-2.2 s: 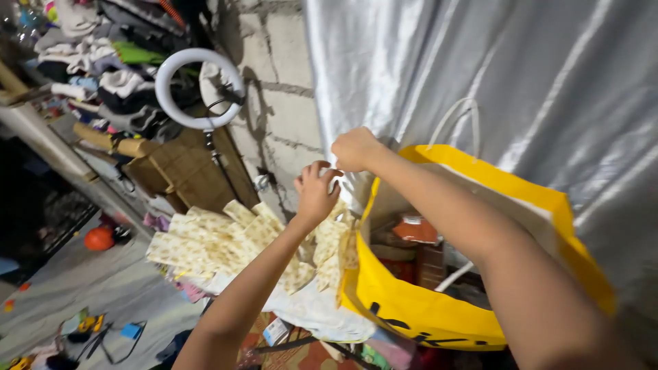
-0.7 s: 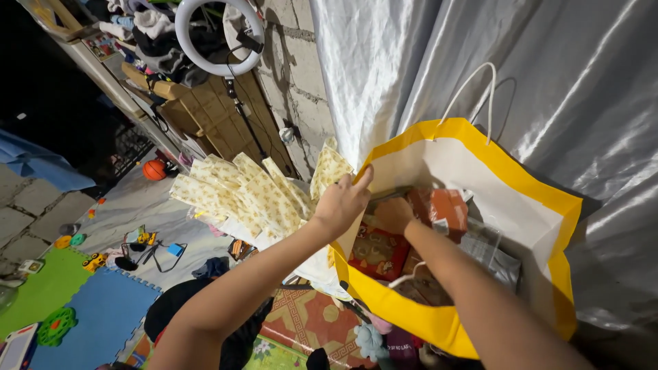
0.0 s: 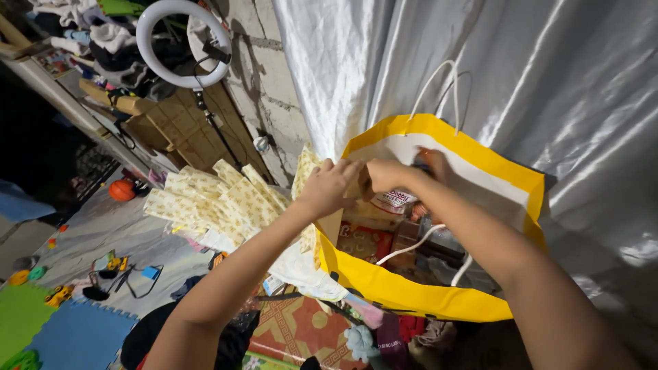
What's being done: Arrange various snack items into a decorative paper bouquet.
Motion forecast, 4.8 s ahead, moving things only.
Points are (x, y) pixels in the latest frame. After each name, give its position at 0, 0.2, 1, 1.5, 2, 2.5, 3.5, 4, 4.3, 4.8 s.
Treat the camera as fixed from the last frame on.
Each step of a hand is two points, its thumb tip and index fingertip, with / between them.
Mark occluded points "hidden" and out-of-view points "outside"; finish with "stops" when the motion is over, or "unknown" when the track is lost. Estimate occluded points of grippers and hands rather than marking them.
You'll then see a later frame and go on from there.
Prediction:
clear Dobby candy packet: (391, 201) (382, 202) (259, 145) (147, 163) (101, 173) (234, 112) (338, 185) (368, 206) stops
red snack box: (365, 245) (365, 245) (365, 245) (365, 245) (365, 245) (365, 245) (365, 245) (342, 250) (344, 248) (335, 238)
large yellow shopping bag: (430, 221) (421, 219) (421, 219) (421, 219) (421, 219) (421, 219) (409, 226) (404, 228) (407, 223) (406, 220)
left hand: (353, 208)/(359, 161) (355, 208)/(353, 157) (211, 151)/(213, 127) (98, 149)/(101, 149) (57, 161)/(65, 158) (205, 137)/(184, 116) (314, 192)/(317, 182) (320, 203)/(329, 184) (318, 202)/(330, 179) (336, 193)/(345, 171)
right hand: (369, 197)/(367, 194) (366, 186)/(361, 182) (259, 110)/(257, 105) (120, 140)/(119, 131) (71, 158)/(78, 148) (205, 89)/(204, 75) (337, 205)/(334, 198) (351, 257)/(354, 248) (350, 250)/(356, 244) (357, 230)/(352, 219)

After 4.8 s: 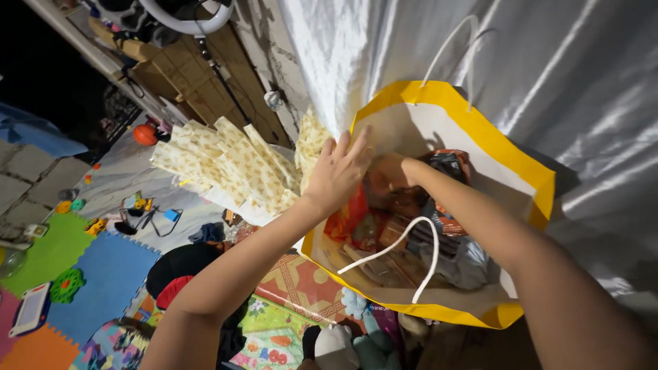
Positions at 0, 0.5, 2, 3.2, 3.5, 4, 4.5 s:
brown Sable cookie box: hidden hidden (435, 161) (244, 107) (229, 115) (232, 119) (216, 158)
red snack box: (350, 214) (358, 204) (345, 198) (345, 198) (345, 198) hidden hidden
left hand: (354, 171)/(367, 148) (381, 207)/(383, 198) (379, 187)/(386, 136) (163, 86)/(174, 90) (152, 98)/(147, 95) (162, 106)/(164, 102) (172, 100)/(171, 101)
right hand: (373, 206)/(370, 194) (390, 242)/(383, 231) (433, 121)/(404, 118) (234, 61)/(243, 67) (218, 71)/(226, 79) (226, 82)/(241, 85) (166, 136)/(169, 87)

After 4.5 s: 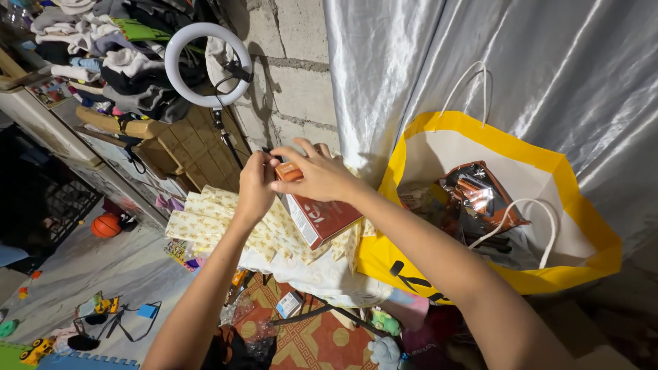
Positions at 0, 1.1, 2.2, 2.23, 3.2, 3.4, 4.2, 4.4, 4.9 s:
brown Sable cookie box: (317, 203) (304, 194) (261, 167) (259, 167) (242, 162) (240, 160) (260, 177) (263, 183) (263, 175)
left hand: (272, 160)/(270, 162) (261, 165)/(279, 164) (264, 190)/(227, 126) (263, 190)/(226, 126) (252, 187)/(208, 125) (252, 190)/(206, 126) (263, 206)/(234, 145) (263, 213)/(239, 153) (261, 207)/(235, 144)
right hand: (276, 190)/(275, 148) (278, 189)/(275, 149) (239, 141)/(244, 128) (239, 141)/(245, 127) (254, 176)/(250, 159) (256, 174)/(249, 162) (257, 145)/(255, 144) (259, 153)/(262, 147) (267, 175)/(270, 160)

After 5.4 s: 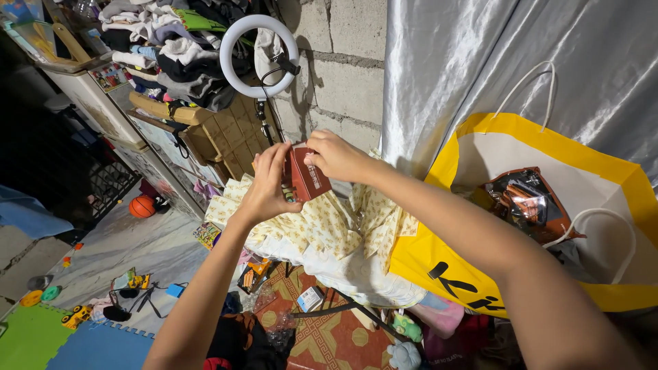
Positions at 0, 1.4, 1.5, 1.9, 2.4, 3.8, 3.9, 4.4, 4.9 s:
brown Sable cookie box: (306, 175) (291, 173) (290, 174) (287, 172) (281, 170) (309, 83) (328, 71) (524, 94) (620, 248)
bunch of yellow snack packets: hidden hidden hidden hidden hidden (321, 98) (335, 92) (419, 12) (452, 65)
left hand: (299, 204)/(287, 143) (299, 194)/(255, 136) (298, 195)/(252, 135) (301, 196)/(263, 148) (293, 195)/(250, 139) (332, 117)/(269, 84) (345, 110)/(283, 74) (431, 102)/(396, 69) (473, 130)/(475, 127)
right hand: (306, 157)/(311, 150) (295, 189)/(280, 151) (292, 188)/(275, 152) (301, 148)/(286, 124) (293, 158)/(290, 153) (325, 114)/(335, 79) (343, 110)/(356, 77) (442, 68)/(458, 19) (471, 108)/(472, 92)

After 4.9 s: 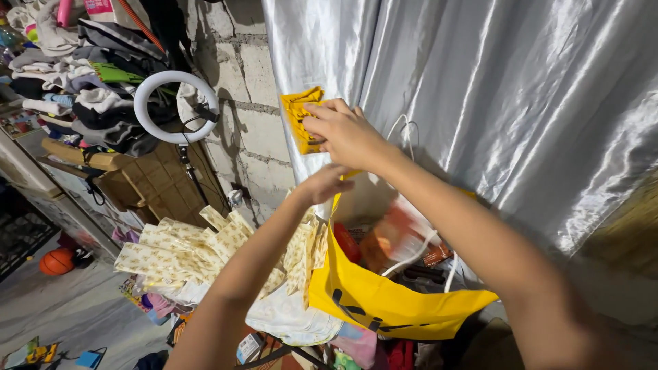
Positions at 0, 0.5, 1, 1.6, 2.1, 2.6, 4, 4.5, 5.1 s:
bunch of yellow snack packets: (304, 119) (265, 164) (222, 211) (218, 231) (234, 232) (271, 207) (376, 146) (292, 163) (223, 234)
left hand: (352, 165)/(360, 162) (233, 153)/(275, 148) (186, 192)/(233, 189) (187, 206)/(229, 207) (205, 204)/(241, 211) (248, 190)/(285, 202) (414, 212)/(413, 219) (270, 165)/(295, 156) (217, 215)/(229, 221)
right hand: (325, 149)/(321, 138) (276, 191)/(271, 171) (234, 215)/(208, 189) (216, 244)/(203, 206) (228, 245)/(225, 209) (260, 199)/(268, 180) (369, 157)/(369, 132) (286, 173)/(287, 149) (230, 187)/(240, 188)

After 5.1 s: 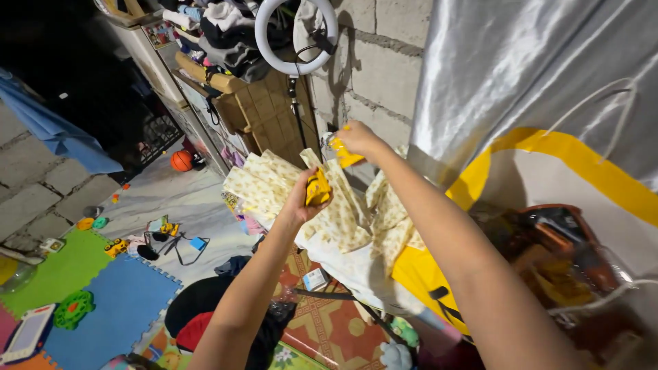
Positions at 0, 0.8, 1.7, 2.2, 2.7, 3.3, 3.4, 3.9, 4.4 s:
bunch of yellow snack packets: (317, 189) (375, 213) (367, 206) (365, 189) (368, 190) stops
yellow snack packet: (347, 150) (402, 182) hidden hidden hidden hidden hidden hidden hidden
yellow snack packet: hidden hidden hidden (374, 174) (411, 154) (411, 169) (407, 168) (401, 163) hidden
cream patterned paper bag: (387, 183) (387, 183) (386, 184) (383, 184) (398, 179) (398, 179) (400, 179) (402, 179) (393, 183)
left hand: (315, 167)/(325, 175) (377, 227)/(383, 206) (375, 215)/(372, 196) (376, 182)/(370, 167) (380, 182)/(407, 170) (380, 185)/(397, 166) (382, 191)/(397, 171) (385, 197)/(390, 175) (378, 198)/(383, 174)
right hand: (333, 138)/(342, 140) (399, 189)/(397, 179) (382, 193)/(387, 190) (378, 177)/(382, 179) (414, 145)/(418, 144) (421, 161)/(419, 158) (419, 162)/(416, 160) (408, 156)/(406, 155) (398, 175)/(400, 174)

